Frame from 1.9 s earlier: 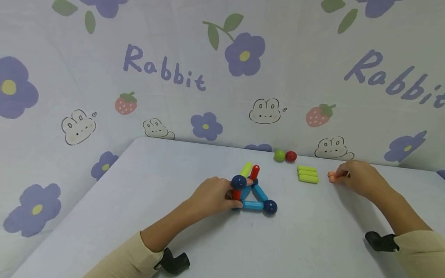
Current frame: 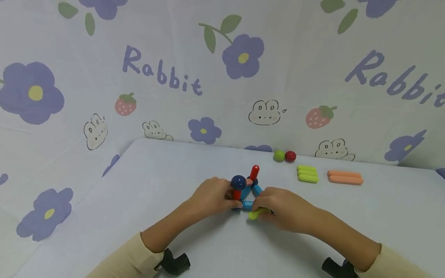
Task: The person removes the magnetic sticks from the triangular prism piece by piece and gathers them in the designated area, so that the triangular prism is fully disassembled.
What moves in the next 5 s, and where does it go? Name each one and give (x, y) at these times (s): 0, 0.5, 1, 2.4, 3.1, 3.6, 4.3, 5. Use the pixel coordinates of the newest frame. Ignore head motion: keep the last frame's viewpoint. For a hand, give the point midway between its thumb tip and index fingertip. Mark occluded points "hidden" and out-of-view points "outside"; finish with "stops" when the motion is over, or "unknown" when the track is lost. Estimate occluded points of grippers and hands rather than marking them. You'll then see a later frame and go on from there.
lime green magnetic stick: (259, 213) (268, 230) (295, 219) (308, 183) stops
red magnetic stick: (254, 172) (254, 172) (254, 172) (254, 172) (254, 172) (267, 180) (267, 180) (277, 188)
right hand: (257, 208) (267, 223) (294, 211) (306, 180) (263, 170) (263, 179) (264, 179) (275, 185)

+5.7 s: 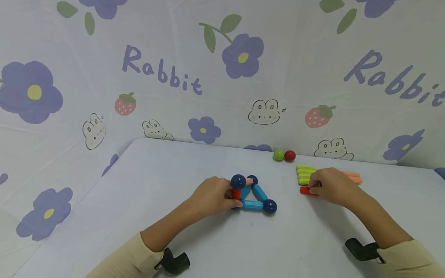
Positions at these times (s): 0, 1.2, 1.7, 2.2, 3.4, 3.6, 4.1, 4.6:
dark blue magnetic ball: (238, 181) (238, 181) (238, 183) (259, 161) (308, 149) (306, 151) (303, 155) (301, 156)
right hand: (305, 188) (255, 175) (236, 185) (254, 160) (300, 149) (298, 152) (294, 155) (294, 149)

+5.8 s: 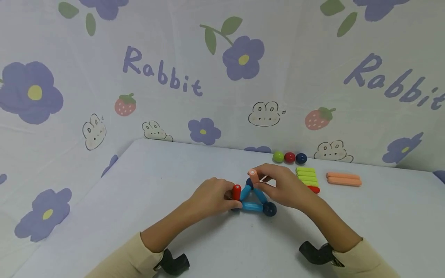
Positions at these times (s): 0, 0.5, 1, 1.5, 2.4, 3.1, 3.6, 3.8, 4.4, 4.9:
long peach magnetic stick: (255, 179) (298, 207) (307, 211) (325, 209) (349, 197) (346, 191) (343, 186) (342, 185) (349, 187) (349, 187)
right hand: (254, 180) (290, 200) (300, 206) (316, 206) (338, 194) (334, 187) (334, 183) (333, 183) (267, 187) (237, 195)

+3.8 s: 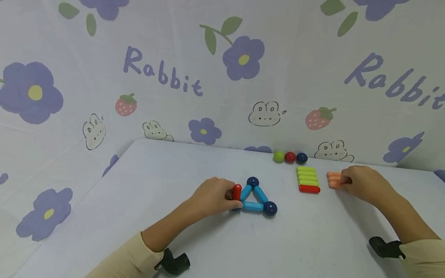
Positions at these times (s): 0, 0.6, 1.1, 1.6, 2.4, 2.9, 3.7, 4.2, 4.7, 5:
red magnetic stick: (237, 192) (237, 192) (236, 198) (262, 192) (302, 200) (307, 195) (311, 194) (317, 195) stops
dark blue magnetic ball: (270, 208) (270, 208) (270, 208) (270, 208) (270, 208) (270, 208) (270, 208) (270, 208) (273, 211) (282, 214)
right hand: (334, 183) (268, 187) (238, 195) (258, 190) (299, 197) (304, 193) (307, 191) (274, 206) (270, 216) (274, 216)

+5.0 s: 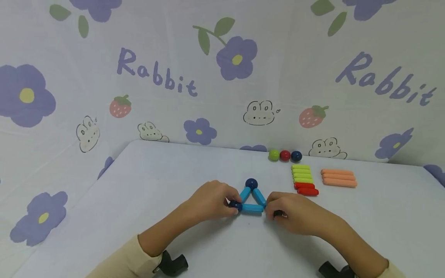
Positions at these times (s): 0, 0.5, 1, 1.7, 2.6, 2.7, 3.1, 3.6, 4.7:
dark blue magnetic ball: (277, 212) (282, 211) (277, 194) (263, 152) stops
light blue magnetic stick: (259, 197) (259, 197) (259, 197) (259, 197) (259, 197) (259, 197) (258, 197) (256, 195) (302, 205)
right hand: (270, 213) (276, 207) (273, 190) (262, 152) (262, 151) (260, 150) (258, 190) (256, 191) (300, 202)

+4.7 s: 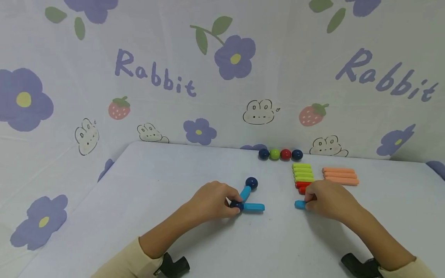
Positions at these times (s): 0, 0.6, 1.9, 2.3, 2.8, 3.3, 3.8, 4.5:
light blue magnetic stick: (303, 205) (308, 197) stops
light blue magnetic stick: (254, 207) (254, 207) (252, 209) (264, 211) (296, 212) (306, 207) (311, 205) (310, 203)
right hand: (302, 201) (307, 194) (252, 203) (264, 204) (292, 206) (305, 202) (310, 199) (309, 197)

